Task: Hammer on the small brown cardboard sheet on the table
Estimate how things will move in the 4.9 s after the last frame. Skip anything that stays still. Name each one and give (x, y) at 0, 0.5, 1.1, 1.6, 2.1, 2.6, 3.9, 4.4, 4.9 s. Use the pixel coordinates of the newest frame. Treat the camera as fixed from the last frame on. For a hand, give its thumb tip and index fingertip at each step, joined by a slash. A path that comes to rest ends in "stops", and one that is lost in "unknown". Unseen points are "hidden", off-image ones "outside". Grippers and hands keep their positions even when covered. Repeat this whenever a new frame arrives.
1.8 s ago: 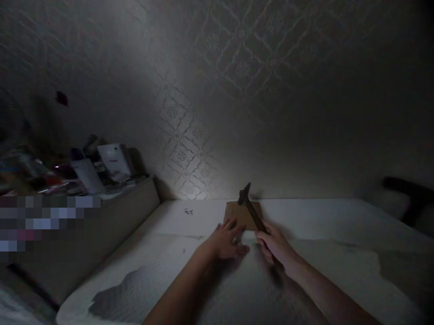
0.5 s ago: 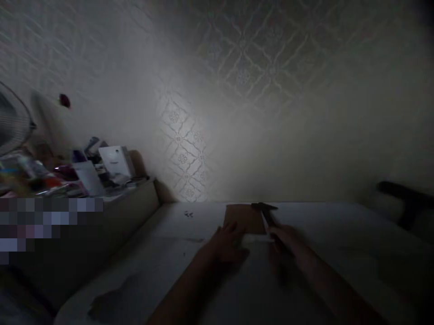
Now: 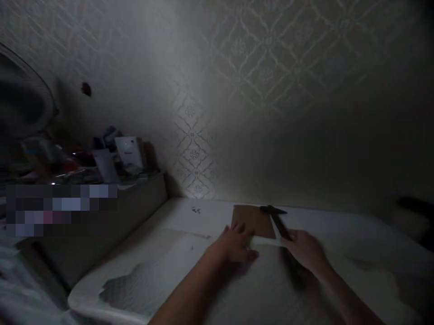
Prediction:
dark hammer with wooden handle: (280, 226) (287, 225) (288, 226) (288, 225) (287, 225) (288, 225) (291, 233) stops
small brown cardboard sheet: (252, 223) (254, 226) (254, 226) (254, 226) (254, 226) (254, 226) (246, 230) stops
right hand: (282, 238)/(280, 238) (291, 236)/(288, 234) (295, 240)/(292, 237) (294, 239)/(292, 238) (294, 238)/(293, 239) (293, 234)/(293, 228) (257, 257)/(250, 240) stops

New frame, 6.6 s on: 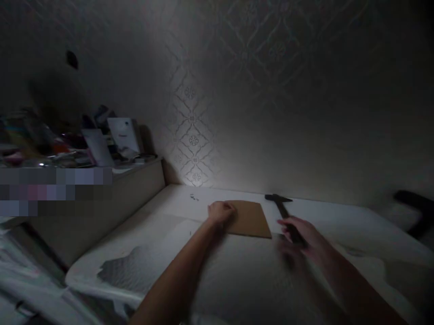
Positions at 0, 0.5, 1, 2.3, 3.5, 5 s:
dark hammer with wooden handle: (286, 218) (286, 217) hidden (247, 212) stops
small brown cardboard sheet: (246, 219) (246, 218) (243, 215) (241, 209) stops
left hand: (233, 210)/(233, 211) (244, 226)/(228, 207) (238, 224)/(225, 210) (234, 214)/(223, 204) (240, 218)/(232, 208) (239, 217)/(230, 207)
right hand: (281, 220)/(279, 218) (280, 220)/(289, 220) unknown

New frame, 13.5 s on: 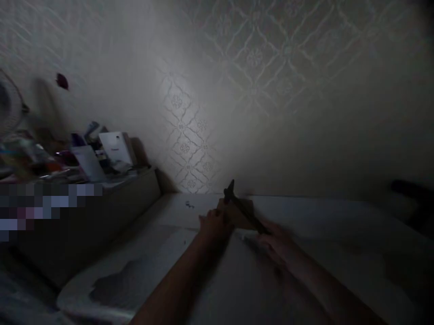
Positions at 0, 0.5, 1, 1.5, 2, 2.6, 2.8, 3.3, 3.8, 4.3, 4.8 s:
dark hammer with wooden handle: (246, 212) (268, 213) (272, 214) (274, 214) (276, 215) (278, 215) (278, 214) (282, 219) stops
left hand: (234, 222)/(226, 212) (233, 222)/(226, 210) (234, 221)/(226, 211) (234, 223)/(226, 212) (222, 211)/(218, 214) (207, 210)/(200, 206) (204, 211)/(201, 209) (197, 213)/(200, 211) (202, 209)/(204, 211) (226, 210)/(226, 210) (226, 212)/(228, 213)
right hand: (256, 239)/(246, 225) (268, 228)/(276, 229) (272, 222)/(283, 224) unknown

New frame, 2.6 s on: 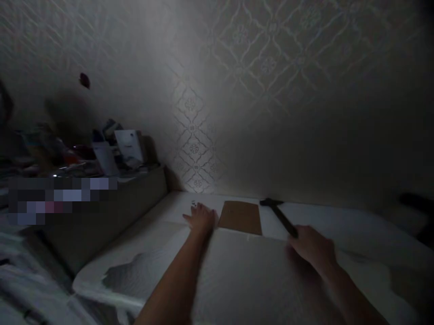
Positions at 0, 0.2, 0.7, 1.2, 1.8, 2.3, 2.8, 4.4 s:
left hand: (212, 210)/(205, 206) (209, 211)/(206, 209) (202, 212)/(205, 210) (207, 209)/(209, 211) (231, 211)/(231, 211) (231, 213)/(233, 215) (231, 215)/(234, 215) (252, 238)/(256, 231)
right hand: (292, 236)/(292, 236) (288, 229)/(287, 221) (255, 242)/(252, 229) (257, 248)/(252, 233) (259, 253)/(251, 240) stops

